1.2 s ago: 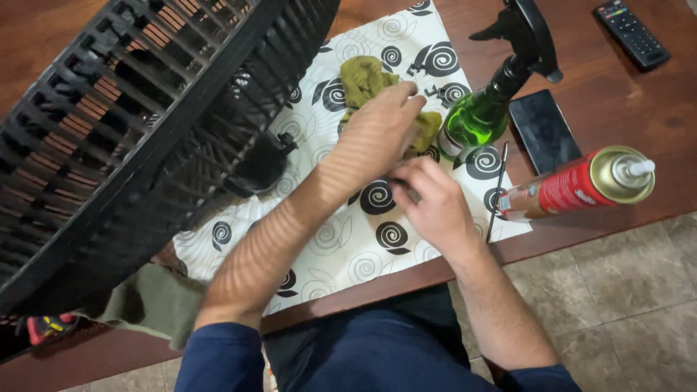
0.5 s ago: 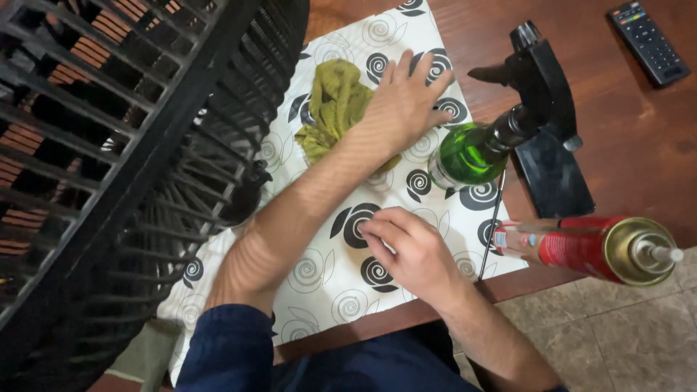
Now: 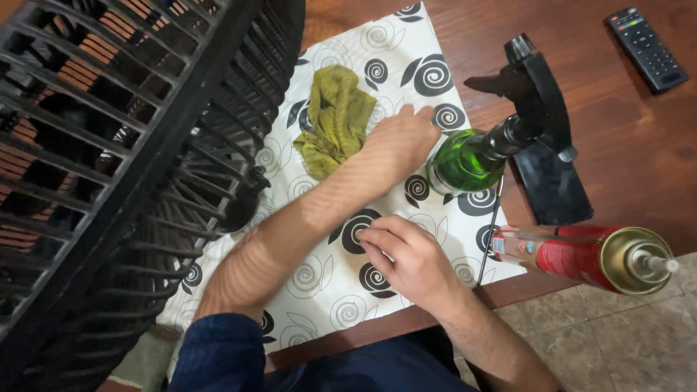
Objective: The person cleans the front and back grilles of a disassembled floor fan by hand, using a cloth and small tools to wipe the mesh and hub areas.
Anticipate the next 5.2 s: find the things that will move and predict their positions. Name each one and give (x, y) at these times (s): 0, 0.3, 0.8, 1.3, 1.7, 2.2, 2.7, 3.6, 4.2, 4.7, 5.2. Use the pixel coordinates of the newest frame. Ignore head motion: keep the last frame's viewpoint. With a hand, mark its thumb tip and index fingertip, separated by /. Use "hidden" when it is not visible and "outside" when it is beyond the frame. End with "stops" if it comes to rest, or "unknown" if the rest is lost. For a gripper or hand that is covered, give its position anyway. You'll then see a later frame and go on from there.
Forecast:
black floor fan with round grille: (125, 169) (125, 169) (125, 169) (125, 169) (125, 169) (125, 169) (125, 169) (93, 170) (120, 145) (110, 172) (123, 180)
bunch of small black clips: hidden hidden (401, 175) (334, 251) (302, 290) (305, 277) (310, 287) (276, 341) stops
small black clip: hidden hidden hidden hidden hidden hidden (324, 276) (312, 276) (241, 332) outside outside
left hand: (418, 136)/(425, 130) (404, 156)/(410, 166) (394, 172)/(411, 173) (347, 258)/(351, 248) (310, 297)/(310, 285) (306, 292)/(294, 264) (319, 304)/(311, 267) outside outside outside outside
right hand: (364, 242)/(363, 234) (360, 246)/(358, 235) (358, 247)/(355, 237) (357, 249)/(360, 241) (316, 286)/(305, 275) (322, 287)/(310, 274) (325, 286)/(317, 268) (310, 286)/(301, 271) (244, 336)/(240, 336) outside outside

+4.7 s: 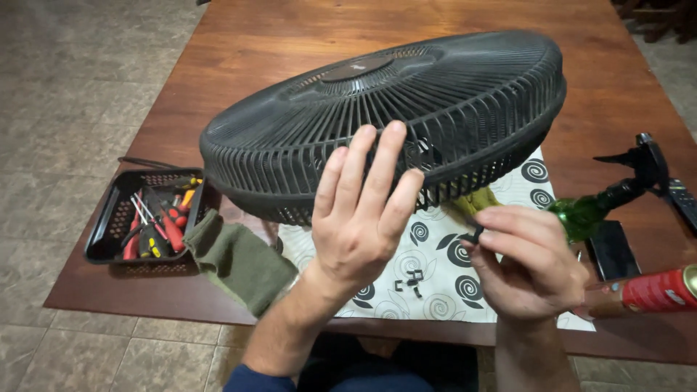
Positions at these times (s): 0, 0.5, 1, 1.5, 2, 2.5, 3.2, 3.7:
black floor fan with round grille: (384, 125) (401, 129) (402, 130) (403, 129) (401, 129) (397, 130) (402, 132) (412, 135)
small black clip: (474, 234) (491, 198) (489, 202) (489, 204) (486, 202) (485, 200) hidden hidden
left hand: (413, 187)/(422, 174) (456, 208)/(457, 202) (466, 212)/(465, 202) (478, 213)/(470, 204) (470, 210)/(469, 202) (461, 206)/(460, 202) (469, 209)/(466, 206) (406, 215)/(418, 171)
right hand: (465, 242)/(483, 238) (497, 199)/(498, 202) (494, 206)/(494, 203) (497, 210)/(496, 211) (497, 214)/(487, 215) (492, 205)/(532, 128) (474, 228)/(531, 141) (478, 229)/(531, 161)

